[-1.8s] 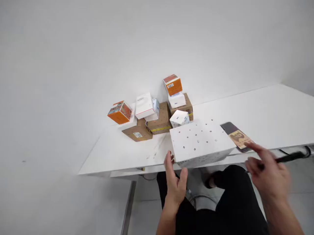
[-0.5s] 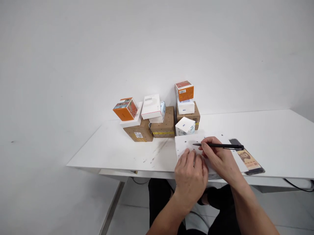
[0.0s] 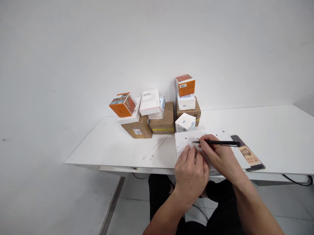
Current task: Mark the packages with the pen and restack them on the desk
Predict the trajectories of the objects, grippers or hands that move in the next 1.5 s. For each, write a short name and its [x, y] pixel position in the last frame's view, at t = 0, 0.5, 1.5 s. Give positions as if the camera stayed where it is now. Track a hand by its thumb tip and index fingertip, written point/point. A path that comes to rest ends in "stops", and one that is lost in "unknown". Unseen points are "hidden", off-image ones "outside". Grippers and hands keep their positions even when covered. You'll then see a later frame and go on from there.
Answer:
large white box with dot marks: [206, 149] [206, 149] [211, 153]
black pen: [218, 143] [227, 143] hidden
right hand: [201, 140]/[199, 143] [207, 139]/[205, 142] [233, 149]/[233, 143]

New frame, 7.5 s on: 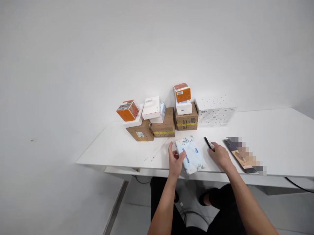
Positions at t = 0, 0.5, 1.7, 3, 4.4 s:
black pen: [210, 146] [217, 147] [203, 138] [203, 158] [224, 166]
blue and white floral tissue pack: [190, 155] [189, 157] [182, 152] [181, 153] [199, 152]
left hand: [184, 150]/[172, 142] [177, 162]/[176, 154] [181, 157]/[187, 157] [183, 162]/[171, 145] [195, 164]/[184, 150]
right hand: [210, 149]/[210, 143] [218, 147]/[218, 147] [191, 138]/[192, 142] [197, 147]/[194, 146] [219, 151]/[216, 150]

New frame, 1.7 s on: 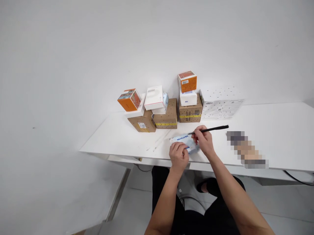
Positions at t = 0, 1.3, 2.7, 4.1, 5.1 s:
black pen: [210, 129] [208, 149] [228, 157] [219, 153] [225, 155]
blue and white floral tissue pack: [184, 143] [183, 144] [202, 144] [194, 139] [195, 143]
left hand: [183, 148]/[189, 148] [186, 152]/[174, 136] [197, 156]/[186, 141] [184, 148]/[179, 140] [186, 155]/[183, 143]
right hand: [195, 130]/[196, 133] [200, 139]/[197, 138] [222, 143]/[219, 143] [207, 144]/[210, 140] [219, 142]/[215, 141]

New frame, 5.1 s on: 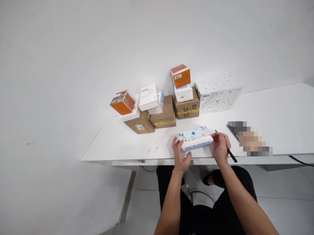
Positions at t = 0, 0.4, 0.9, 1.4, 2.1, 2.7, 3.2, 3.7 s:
black pen: [227, 148] [229, 139] [208, 130] [201, 131] [198, 131] [241, 136] [213, 137] [212, 145]
right hand: [220, 135]/[216, 135] [222, 125]/[217, 123] [194, 124]/[195, 133] [190, 126]/[192, 136] [188, 127]/[192, 136] [226, 125]/[224, 124] [214, 134]/[209, 127] [222, 135]/[222, 128]

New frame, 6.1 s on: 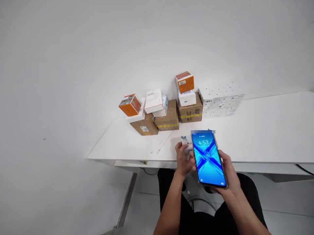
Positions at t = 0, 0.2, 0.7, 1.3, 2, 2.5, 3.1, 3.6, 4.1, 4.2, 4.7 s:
black pen: [211, 145] [211, 145] [211, 145] [211, 145] [211, 145] [211, 145] [211, 145] [211, 145] [211, 145] [211, 145] [212, 134]
smartphone with picture on its case: [209, 159] [233, 148] [237, 141] [243, 146] stops
blue and white floral tissue pack: hidden [198, 141] [197, 141] [193, 141] [228, 83] stops
small orange printed box: [184, 82] [184, 82] [184, 82] [184, 82] [184, 82] [181, 82] [195, 147] [195, 145] [194, 145] [194, 145] [189, 143]
right hand: [216, 149]/[199, 146] [233, 144]/[230, 137] [228, 144]/[233, 136] [204, 148]/[202, 132] [222, 95]/[225, 79] [177, 85]/[184, 75] [199, 155]/[199, 141] [202, 155]/[205, 142] [209, 152]/[208, 141] [213, 146]/[213, 138] [212, 139]/[212, 133]

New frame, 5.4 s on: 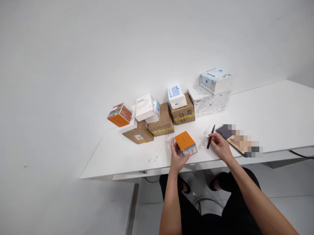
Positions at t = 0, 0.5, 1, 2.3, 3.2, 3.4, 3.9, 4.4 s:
black pen: [211, 137] [213, 138] [214, 139] [220, 140] [209, 138] [208, 138] [213, 135] [199, 134]
small orange printed box: [185, 144] [187, 143] [188, 142] [192, 141] [196, 144] [194, 144] [193, 144] [190, 142]
left hand: [189, 154]/[173, 138] [181, 147]/[176, 139] [180, 146]/[177, 140] [180, 151]/[174, 144] [195, 157]/[187, 144] [199, 159]/[188, 145] [193, 156]/[190, 148] [193, 155]/[191, 149]
right hand: [210, 140]/[208, 137] [210, 139]/[211, 137] [210, 138]/[212, 137] [217, 137]/[214, 133] [206, 136]/[203, 133] [205, 136]/[202, 133] [203, 131]/[202, 134] [191, 136]/[193, 140]

